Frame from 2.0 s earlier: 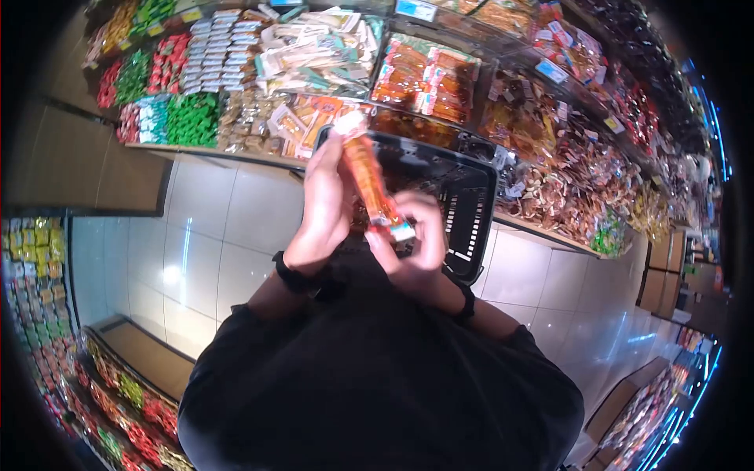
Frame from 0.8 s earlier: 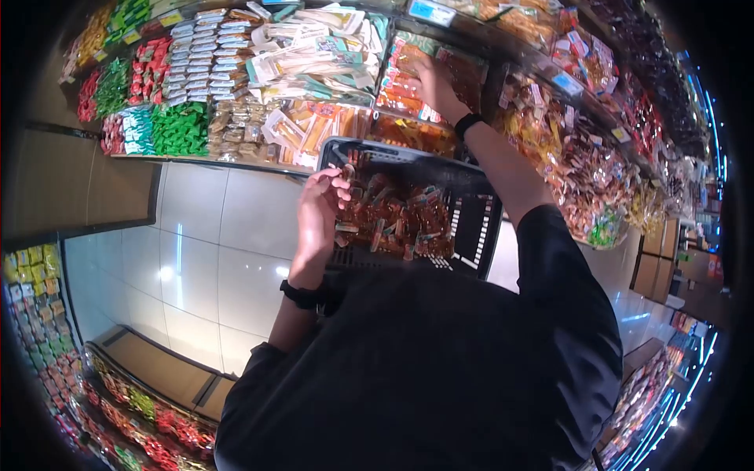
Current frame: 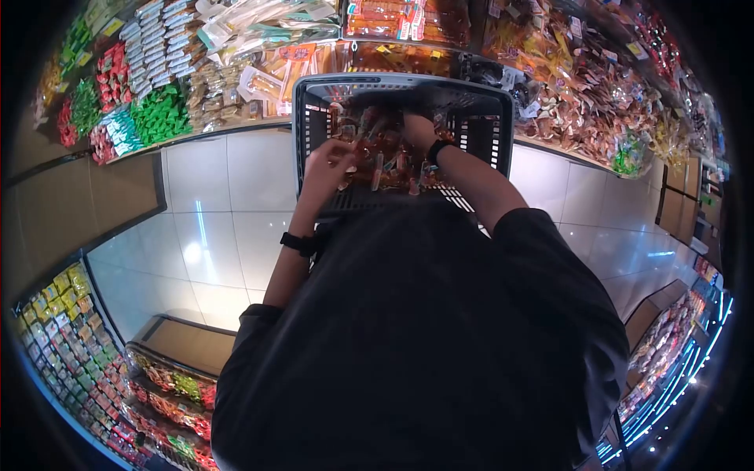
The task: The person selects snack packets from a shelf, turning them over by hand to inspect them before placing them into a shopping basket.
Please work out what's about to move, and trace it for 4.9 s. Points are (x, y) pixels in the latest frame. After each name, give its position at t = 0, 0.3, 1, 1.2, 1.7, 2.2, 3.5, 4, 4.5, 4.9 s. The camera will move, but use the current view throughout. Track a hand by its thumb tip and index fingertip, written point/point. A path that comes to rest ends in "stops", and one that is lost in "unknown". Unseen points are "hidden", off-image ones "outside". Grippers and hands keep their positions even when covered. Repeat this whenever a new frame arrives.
orange snack packet: hidden (379, 142) (289, 187) (286, 187) (292, 175) (330, 142) (302, 161) (308, 135) (313, 143) (324, 140)
orange snack packet: hidden hidden hidden hidden (339, 104) (385, 159) (412, 179) (373, 131) outside outside
left hand: (354, 160)/(352, 151) (360, 156)/(359, 150) (276, 169)/(283, 165) (276, 172)/(277, 165) (287, 163)/(290, 147) (361, 160)/(335, 121) (353, 169)/(313, 115) (347, 130)/(314, 110) (312, 128)/(320, 120) (310, 119)/(331, 111)
right hand: (396, 126)/(402, 116) (386, 147)/(391, 140) (340, 136)/(344, 125) (339, 125)/(349, 112) (327, 117)/(334, 107) (397, 141)/(385, 135) (415, 246)/(394, 222) (397, 156)/(394, 147) (438, 8)/(443, 5) (443, 4)/outside

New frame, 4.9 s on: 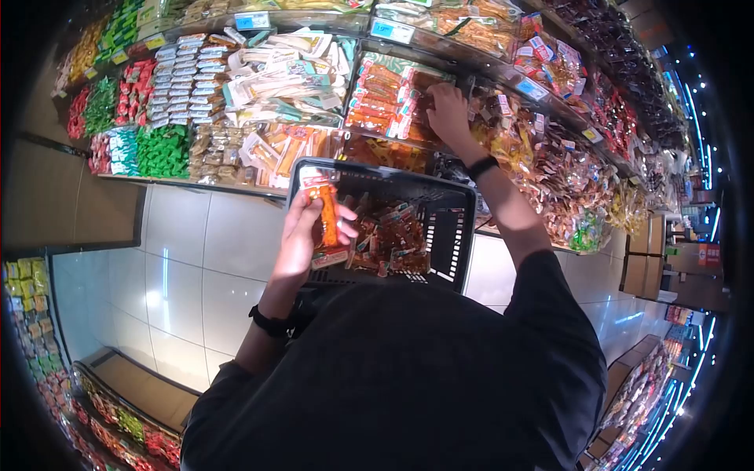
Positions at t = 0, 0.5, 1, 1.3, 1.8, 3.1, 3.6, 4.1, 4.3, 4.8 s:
orange snack packet: (324, 217) (375, 242) (373, 258) (368, 246) (362, 237) (384, 82) (377, 89) hidden hidden hidden
left hand: (317, 197)/(332, 194) (366, 220)/(371, 223) (368, 237)/(367, 240) (356, 222)/(356, 224) (351, 215)/(351, 217) (317, 190)/(318, 179) (311, 196)/(312, 188) (295, 230)/(298, 225) (289, 239)/(292, 235) (290, 245)/(292, 241)
right hand: (429, 108)/(431, 93) (387, 217)/(375, 203) (393, 246)/(392, 215) (389, 230)/(391, 212) (384, 213)/(385, 200) (383, 89)/(387, 88) (385, 80)/(388, 75) (345, 228)/(346, 216) (331, 227)/(338, 216) (341, 244)/(342, 235)

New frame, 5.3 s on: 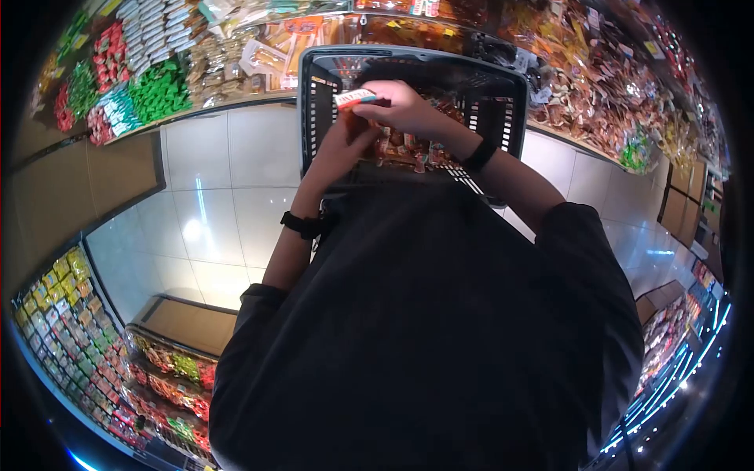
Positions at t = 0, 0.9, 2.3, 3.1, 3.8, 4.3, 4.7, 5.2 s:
orange snack packet: (356, 115) (350, 95) (320, 97) (424, 148) (387, 161) (358, 118) (309, 91) (317, 101)
orange snack packet: hidden (414, 120) (432, 182) (488, 182) (481, 179) (441, 125) outside outside
left hand: (374, 131)/(371, 116) (394, 119)/(374, 93) (399, 85)/(395, 67) (469, 188)/(460, 154) (458, 186)/(447, 154) (422, 139)/(409, 100) (335, 84)/(347, 73) (331, 82)/(348, 75)
right hand: (357, 112)/(356, 107) (410, 139)/(405, 131) (446, 272)/(430, 207) (497, 148)/(503, 141) (516, 152)/(510, 120) (436, 161)/(438, 111) outside outside

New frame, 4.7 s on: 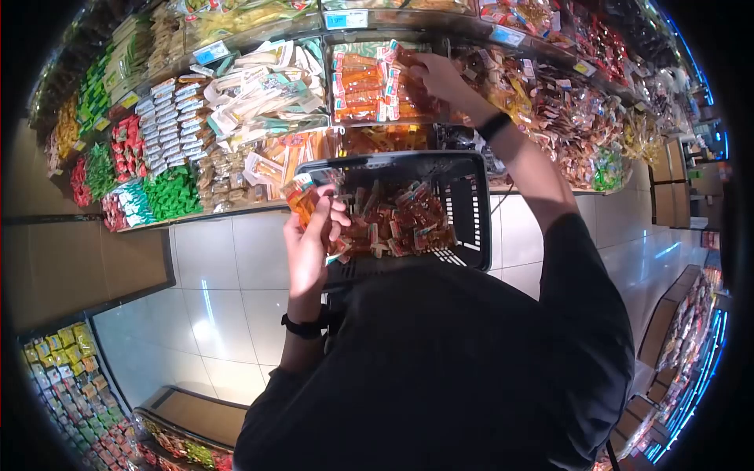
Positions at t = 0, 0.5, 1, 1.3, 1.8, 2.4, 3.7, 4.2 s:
orange snack packet: (306, 205) (313, 212) (339, 226) (375, 247) (380, 266) (410, 222) (354, 275) (359, 265)
left hand: (324, 199)/(332, 188) (321, 197)/(333, 189) (313, 194)/(357, 195) (365, 219)/(392, 207) (379, 231)/(396, 271) (387, 262)/(387, 253) (283, 224)/(340, 153) (279, 230)/(331, 163)
right hand: (412, 71)/(409, 63) (410, 67)/(406, 56) (384, 113)/(375, 113) (392, 212)/(393, 220) (410, 236)/(392, 203) (460, 192)/(457, 203) (397, 307)/(394, 316) (406, 291)/(410, 294)

